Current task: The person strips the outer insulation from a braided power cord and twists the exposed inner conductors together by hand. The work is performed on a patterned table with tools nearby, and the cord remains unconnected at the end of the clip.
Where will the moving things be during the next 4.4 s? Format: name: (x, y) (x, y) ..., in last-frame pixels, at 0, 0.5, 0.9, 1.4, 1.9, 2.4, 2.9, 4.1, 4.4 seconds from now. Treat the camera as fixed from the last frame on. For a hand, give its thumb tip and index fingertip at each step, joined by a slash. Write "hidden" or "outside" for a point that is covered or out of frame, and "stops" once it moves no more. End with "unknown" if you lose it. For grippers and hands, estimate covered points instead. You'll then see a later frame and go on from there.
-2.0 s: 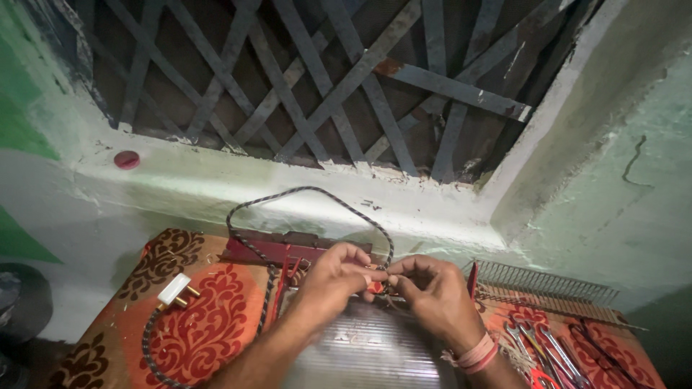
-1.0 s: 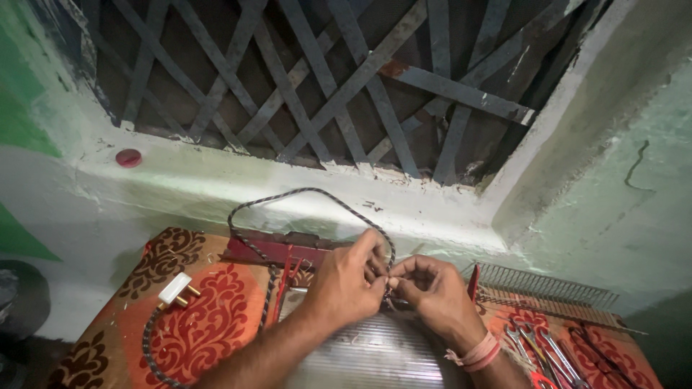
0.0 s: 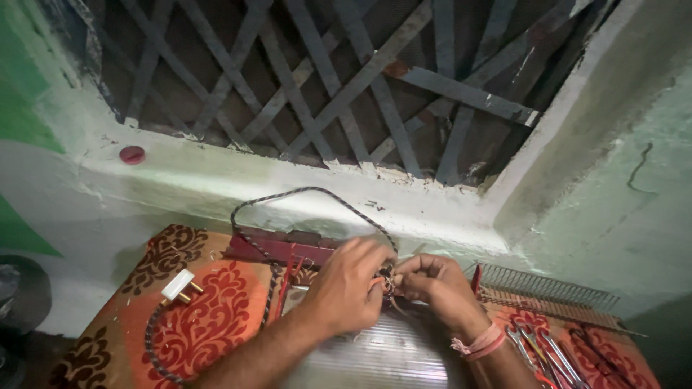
left hand: (375, 284)/(387, 263) (381, 268)/(388, 264) (392, 273)/(398, 266) (392, 270)/(396, 264) (394, 271)/(397, 263) (394, 270)/(396, 264) (396, 271)/(403, 264) (393, 275)/(392, 270) (394, 274)/(396, 268)

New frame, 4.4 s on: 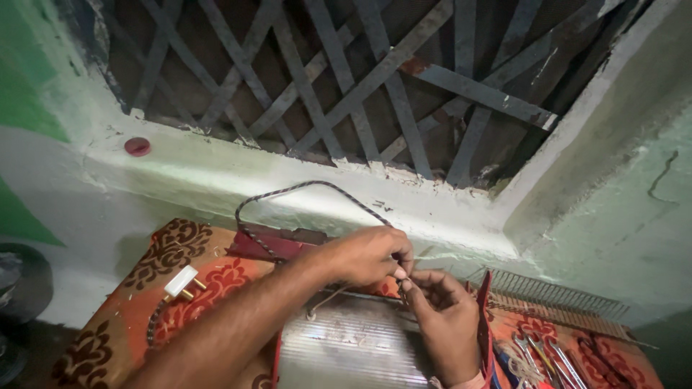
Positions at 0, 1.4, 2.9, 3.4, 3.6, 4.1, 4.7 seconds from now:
right hand: (408, 287)/(410, 277) (405, 291)/(413, 281) (406, 288)/(406, 281) (405, 291)/(405, 281) (406, 291)/(407, 282) (407, 293)/(407, 279) (402, 302)/(407, 287)

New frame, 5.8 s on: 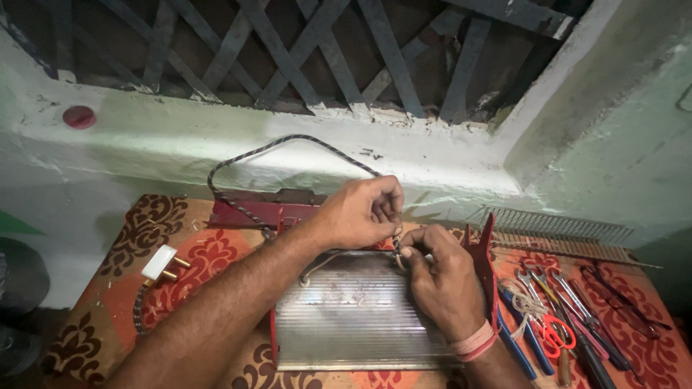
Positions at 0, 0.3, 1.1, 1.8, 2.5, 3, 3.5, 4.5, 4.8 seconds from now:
left hand: (393, 226)/(393, 214) (395, 225)/(392, 211) (393, 227)/(382, 215) (393, 230)/(383, 215) (393, 232)/(390, 220) (391, 225)/(402, 215) (386, 226)/(399, 209) (385, 236)/(395, 206) (390, 241)/(388, 211)
right hand: (407, 248)/(408, 243) (403, 249)/(404, 239) (402, 247)/(400, 241) (406, 241)/(406, 233) (407, 239)/(407, 232) (404, 241)/(425, 227) (403, 241)/(413, 235) (401, 247)/(400, 241) (401, 246)/(399, 239)

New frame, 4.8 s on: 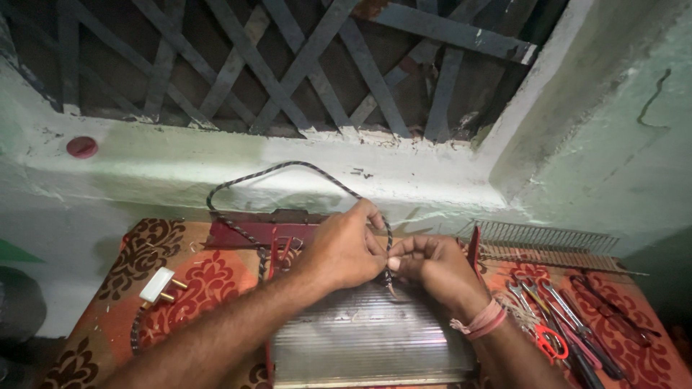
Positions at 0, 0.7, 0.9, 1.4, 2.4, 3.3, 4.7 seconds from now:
left hand: (379, 259)/(377, 230) (372, 257)/(387, 220) (378, 259)/(392, 229) (371, 260)/(391, 239) (385, 265)/(390, 257) (389, 262)/(396, 250) (381, 270)/(382, 260)
right hand: (392, 264)/(389, 257) (398, 262)/(394, 257) (397, 266)/(393, 258) (396, 267)/(395, 256) (392, 278)/(392, 262) (390, 274)/(409, 265) (393, 273)/(394, 260)

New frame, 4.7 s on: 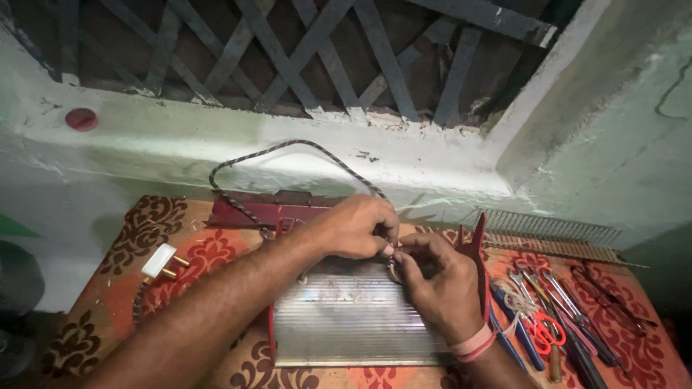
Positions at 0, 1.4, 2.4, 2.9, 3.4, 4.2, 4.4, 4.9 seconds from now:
right hand: (401, 255)/(403, 243) (405, 258)/(402, 250) (405, 248)/(404, 241) (407, 242)/(406, 236) (407, 240)/(407, 235) (403, 247)/(418, 236) (403, 247)/(409, 242) (401, 248)/(401, 239)

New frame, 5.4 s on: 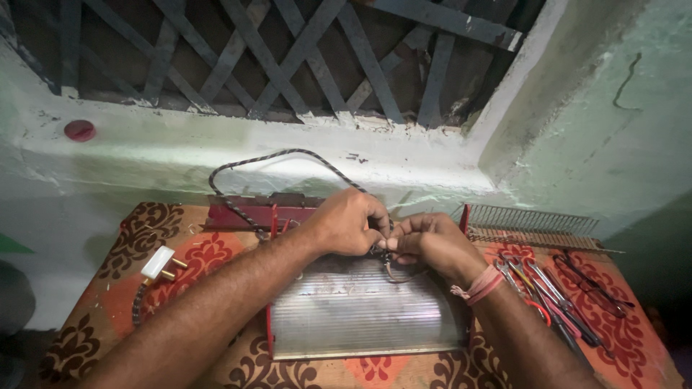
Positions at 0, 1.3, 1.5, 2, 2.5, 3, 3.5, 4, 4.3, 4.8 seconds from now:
right hand: (391, 242)/(389, 241) (402, 242)/(398, 240) (400, 243)/(400, 244) (399, 240)/(402, 239) (398, 236)/(402, 234) (396, 238)/(401, 233) (391, 236)/(395, 232) (391, 244)/(399, 230) (393, 244)/(412, 227) (396, 241)/(413, 230)

